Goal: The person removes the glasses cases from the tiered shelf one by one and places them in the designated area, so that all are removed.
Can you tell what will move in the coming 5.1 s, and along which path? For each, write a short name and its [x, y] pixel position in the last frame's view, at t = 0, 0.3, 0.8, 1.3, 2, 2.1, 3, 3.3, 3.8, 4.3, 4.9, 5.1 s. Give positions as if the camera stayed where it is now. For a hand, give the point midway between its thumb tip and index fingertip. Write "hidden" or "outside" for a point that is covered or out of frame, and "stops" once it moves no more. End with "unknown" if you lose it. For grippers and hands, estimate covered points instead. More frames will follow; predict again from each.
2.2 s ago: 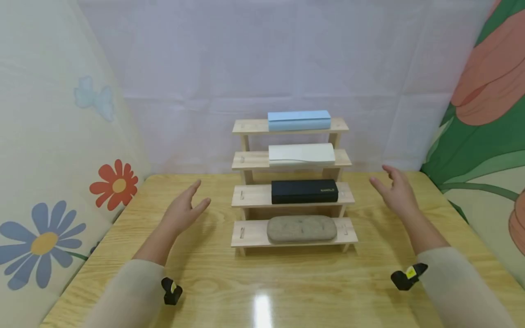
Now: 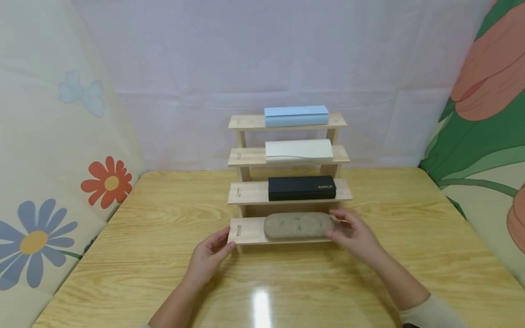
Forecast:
beige oval glasses case: [299, 226] [299, 226] [299, 226] [299, 226] [300, 226] [301, 226] [335, 215] [352, 207] [381, 197] [399, 198] [408, 205] [407, 207]
right hand: [310, 221] [304, 221] [294, 222] [287, 224] [289, 224] [290, 224] [326, 213] [342, 205] [371, 196] [387, 197] [396, 204] [395, 206]

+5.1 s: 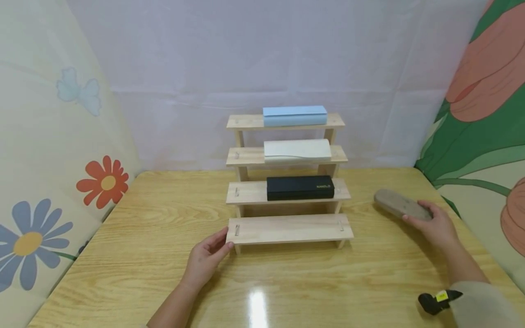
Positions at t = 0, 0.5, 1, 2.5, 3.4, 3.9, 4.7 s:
right hand: [392, 205] [388, 205] [388, 204] [396, 198] [381, 183] [361, 177] [325, 182]

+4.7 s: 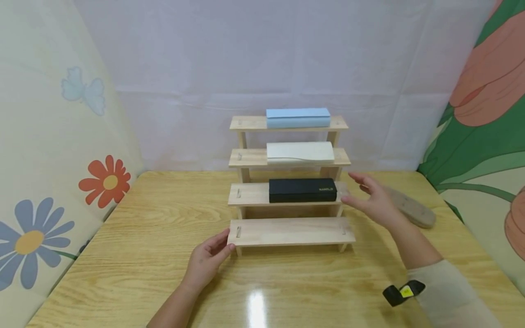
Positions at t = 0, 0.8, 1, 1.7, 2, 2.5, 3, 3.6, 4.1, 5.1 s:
black rectangular glasses case: [303, 190] [303, 190] [304, 190] [303, 190] [303, 190] [303, 191] [309, 190] [329, 191] [349, 190] [388, 194]
right hand: [327, 184] [303, 185] [299, 185] [290, 188] [289, 190] [289, 189] [295, 189] [316, 190] [335, 189] [375, 193]

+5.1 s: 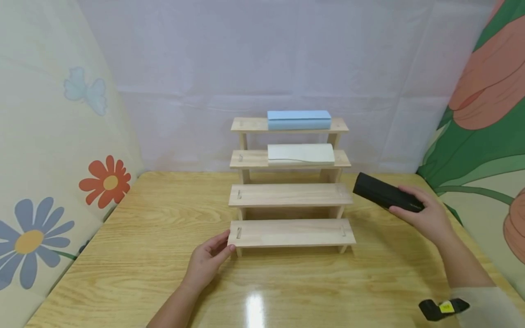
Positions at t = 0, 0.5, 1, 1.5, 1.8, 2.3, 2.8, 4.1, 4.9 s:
beige oval glasses case: [406, 208] [406, 208] [406, 208] [406, 208] [406, 208] [406, 208] [406, 208] [406, 202] [406, 197]
black rectangular glasses case: [388, 196] [397, 205] [395, 219] [395, 223] [395, 224] [394, 223] [396, 224] [398, 216] [398, 210]
right hand: [375, 195] [384, 206] [382, 219] [380, 223] [380, 224] [379, 224] [383, 227] [391, 219] [392, 213]

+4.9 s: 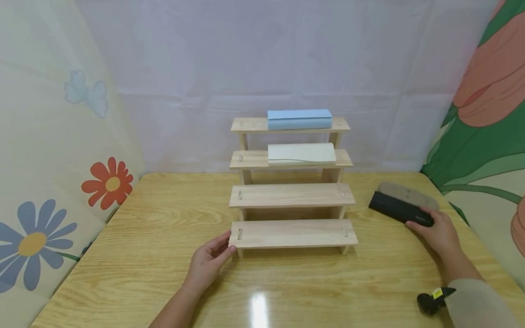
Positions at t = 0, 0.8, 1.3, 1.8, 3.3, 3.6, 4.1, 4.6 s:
right hand: [395, 212] [393, 206] [383, 192] [371, 179] [319, 150] [308, 150] [298, 149] [290, 152]

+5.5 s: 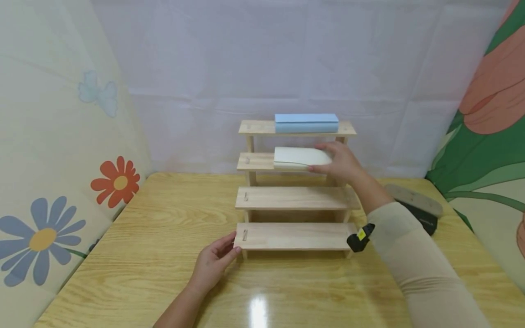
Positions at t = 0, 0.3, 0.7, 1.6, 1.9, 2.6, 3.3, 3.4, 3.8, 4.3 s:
white glasses case: [307, 159] [308, 158] [315, 158] [341, 159] [353, 159] [379, 164] [403, 188] [403, 190] [403, 208] [402, 221]
right hand: [294, 157] [295, 157] [303, 156] [330, 158] [342, 159] [368, 164] [391, 187] [392, 190] [391, 207] [391, 220]

